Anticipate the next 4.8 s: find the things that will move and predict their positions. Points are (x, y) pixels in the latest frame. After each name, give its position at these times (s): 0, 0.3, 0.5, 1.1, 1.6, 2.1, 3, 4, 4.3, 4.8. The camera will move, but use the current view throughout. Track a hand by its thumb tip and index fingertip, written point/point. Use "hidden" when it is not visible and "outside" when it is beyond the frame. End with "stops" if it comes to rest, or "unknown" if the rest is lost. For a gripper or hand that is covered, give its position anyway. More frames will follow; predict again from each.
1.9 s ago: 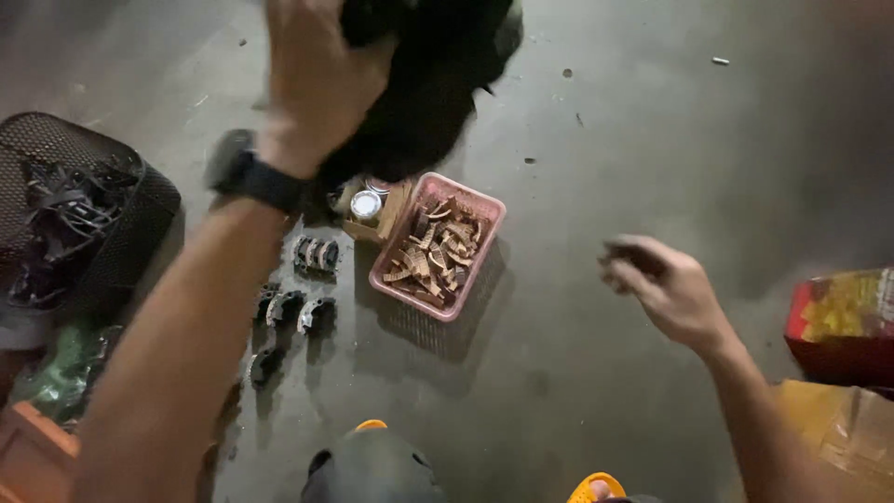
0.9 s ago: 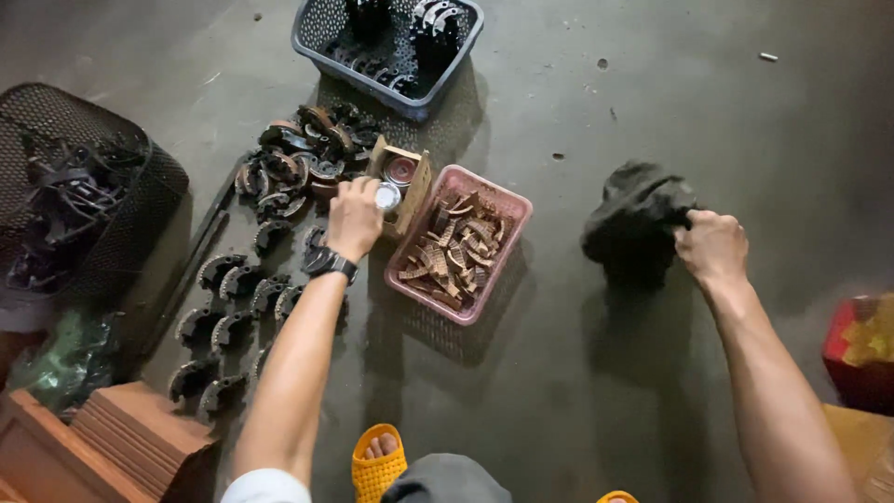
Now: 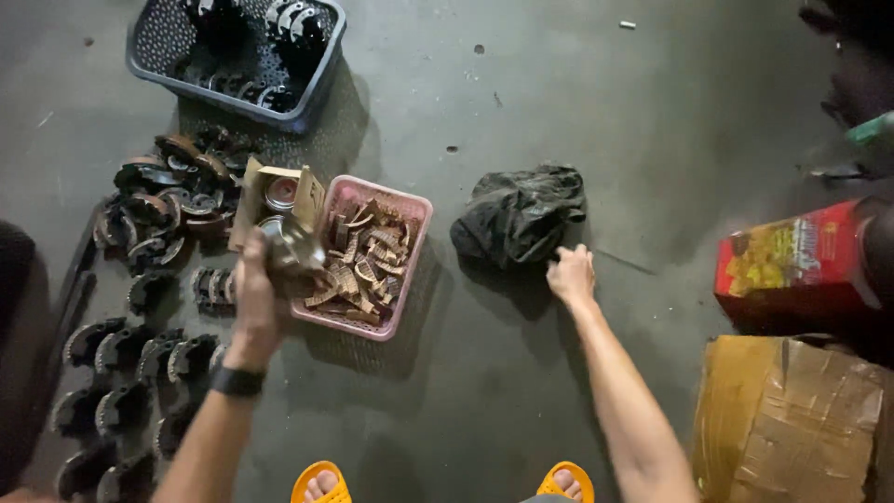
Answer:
dark cloth rag: (521, 217) (625, 168) (588, 220) (544, 251) (522, 273) (498, 307) (502, 289) (457, 307) (459, 264) (453, 263)
small metal cup: (291, 251) (376, 281) (419, 285) (428, 289) (440, 273) (398, 283) (460, 301) (465, 315) (477, 320) (480, 317)
left hand: (250, 233)/(290, 231) (339, 269)/(378, 270) (386, 263)/(420, 267) (397, 255)/(441, 268) (419, 262)/(436, 255) (371, 251)/(414, 263) (446, 295)/(455, 263) (456, 278)/(458, 302) (468, 306)/(466, 282) (475, 318)/(465, 282)
right hand: (556, 254)/(565, 245) (716, 131)/(712, 146) (585, 250)/(601, 246) (499, 299)/(478, 279) (440, 338)/(436, 322) (560, 290)/(520, 277) (463, 308)/(449, 303) (486, 300)/(500, 299) (496, 296)/(484, 307) (480, 313)/(475, 308)

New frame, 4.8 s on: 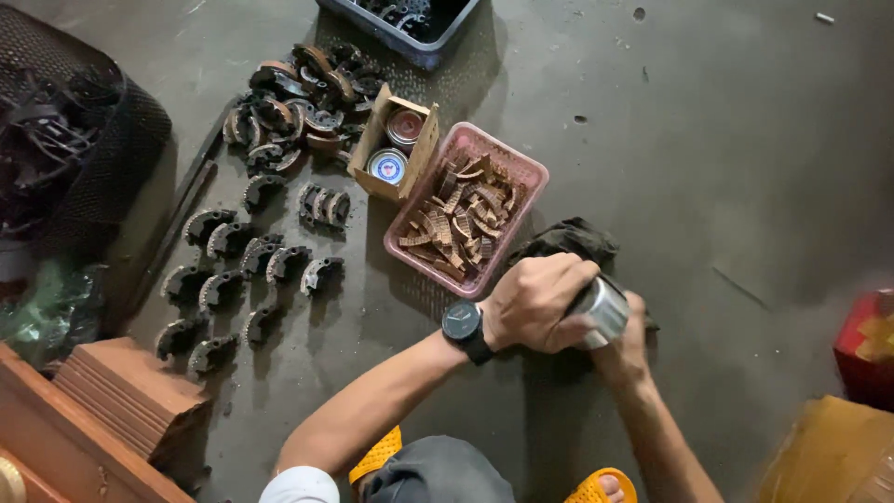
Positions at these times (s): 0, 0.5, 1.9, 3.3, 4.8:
dark cloth rag: (570, 245) (695, 249) (686, 254) (657, 209) (645, 216)
small metal cup: (599, 312) (489, 237) (539, 317) stops
left hand: (597, 312)/(589, 270) (446, 225)/(492, 218) (406, 134)/(396, 139) (584, 301)/(579, 298) (572, 286)/(561, 301)
right hand: (587, 304)/(580, 297) (735, 269)/(745, 285) (668, 333)/(666, 329) (640, 255)/(642, 246) (595, 256)/(587, 254)

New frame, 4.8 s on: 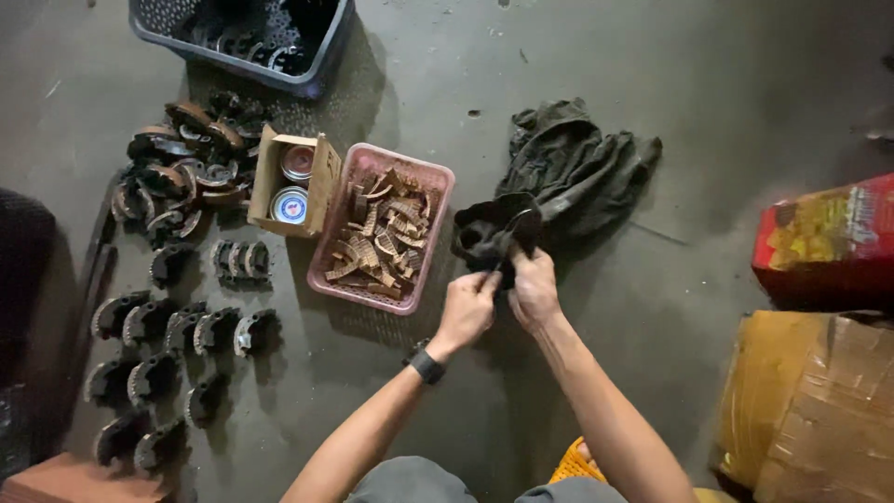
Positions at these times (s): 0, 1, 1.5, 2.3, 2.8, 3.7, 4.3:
dark cloth rag: (562, 182) (574, 181) (568, 176) (572, 165) stops
metal spoon: hidden hidden (469, 218) (487, 299) (510, 295) (534, 338) (548, 350)
pink basket of brake linings: (381, 228) (381, 228) (381, 228) (381, 227) (377, 130) (386, 132) (386, 132)
blue-labelled tin can: (291, 208) (291, 208) (291, 208) (291, 208) (291, 208) (302, 199) (264, 201)
tin lid with blue sticker: (291, 207) (291, 207) (291, 207) (291, 207) (291, 207) (260, 203) (228, 199)
left hand: (499, 274)/(493, 291) (485, 256)/(494, 247) (419, 197)/(434, 196) (371, 299)/(359, 299) (402, 211)/(404, 207) (298, 198)/(296, 188) (278, 219)/(238, 156)
right hand: (517, 237)/(509, 237) (494, 263)/(494, 248) (518, 251)/(515, 225) (495, 342)/(496, 341) (523, 348)/(517, 336) (535, 342)/(529, 336) (545, 360)/(541, 348)

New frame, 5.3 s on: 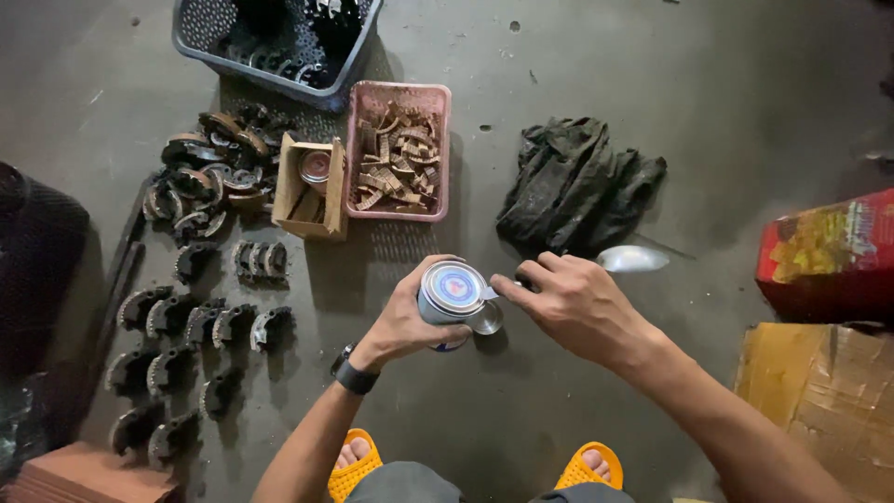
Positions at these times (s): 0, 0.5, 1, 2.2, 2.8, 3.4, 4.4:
metal spoon: (594, 265) (588, 277) (546, 306) hidden (461, 363) (475, 361) (482, 377)
blue-labelled tin can: (450, 305) (449, 306) (453, 310) (374, 263) stops
tin lid with blue sticker: (453, 286) (452, 287) (456, 289) (412, 288) stops
left hand: (467, 331)/(461, 264) (463, 332)/(459, 267) (467, 335)/(466, 274) (317, 203)/(303, 187) (307, 174)/(293, 154) (306, 167)/(290, 150) (328, 195)/(301, 172)
right hand: (526, 303)/(497, 278) (524, 308)/(497, 282) (519, 302)/(499, 276) (451, 296)/(462, 284) (469, 370)/(460, 359) (481, 374)/(476, 358) (483, 387)/(479, 374)

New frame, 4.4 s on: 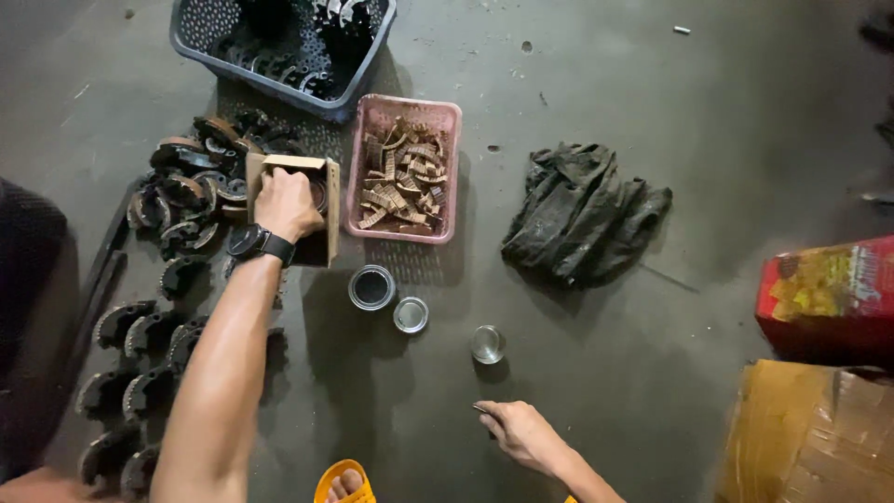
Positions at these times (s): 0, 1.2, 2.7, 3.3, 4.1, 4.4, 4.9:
metal spoon: (481, 408) (502, 328) (563, 264) (586, 315) (522, 341) (504, 342) (510, 340)
pink-labelled tin can: (316, 196) (379, 261) (450, 359) (448, 302) (470, 301) (473, 308) (472, 314)
tin lid with red sticker: hidden (366, 233) (521, 250) (526, 306) stops
small open cardboard box: (295, 207) (317, 184) stops
left hand: (326, 214)/(299, 191) (398, 276)/(374, 221) (458, 388)/(467, 338) (457, 327)/(444, 276) (479, 332)/(468, 273) (481, 341)/(471, 277) (475, 348)/(472, 282)
right hand: (482, 419)/(477, 405) (506, 339)/(501, 324) (548, 272)/(547, 265) (573, 315)/(583, 326) (529, 365)/(510, 339) (513, 364)/(492, 338) (522, 365)/(504, 344)

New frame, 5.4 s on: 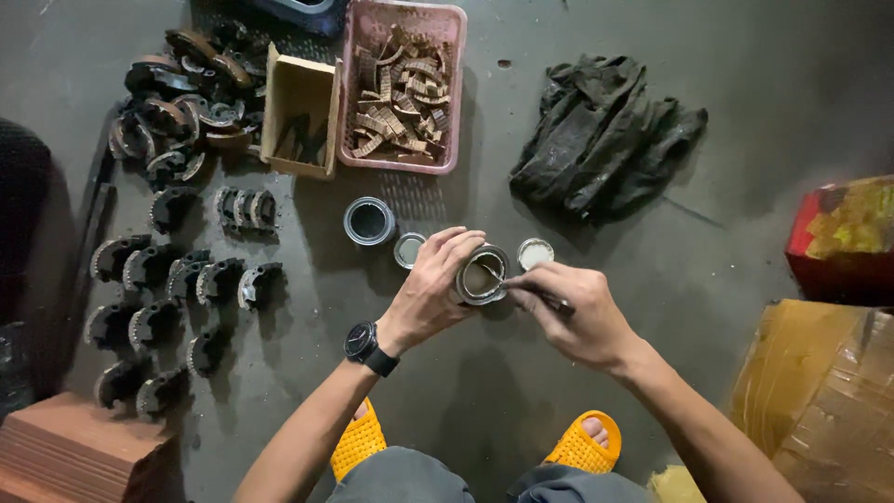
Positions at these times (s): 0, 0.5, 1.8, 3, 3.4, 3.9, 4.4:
metal spoon: (524, 288) (528, 265) (525, 275) (547, 272) (548, 273) (549, 274) (524, 276)
pink-labelled tin can: (481, 275) (472, 263) (473, 264) (471, 257) (473, 259) (472, 260) (484, 273)
left hand: (483, 304)/(482, 239) (477, 292)/(470, 229) (473, 291)/(467, 230) (486, 282)/(462, 225) (486, 287)/(468, 228) (480, 287)/(466, 227) (475, 302)/(481, 241)
right hand: (521, 297)/(511, 284) (537, 254)/(525, 255) (537, 269)/(525, 265) (597, 270)/(580, 269) (598, 276)/(581, 274) (592, 277)/(577, 272) (536, 280)/(528, 271)

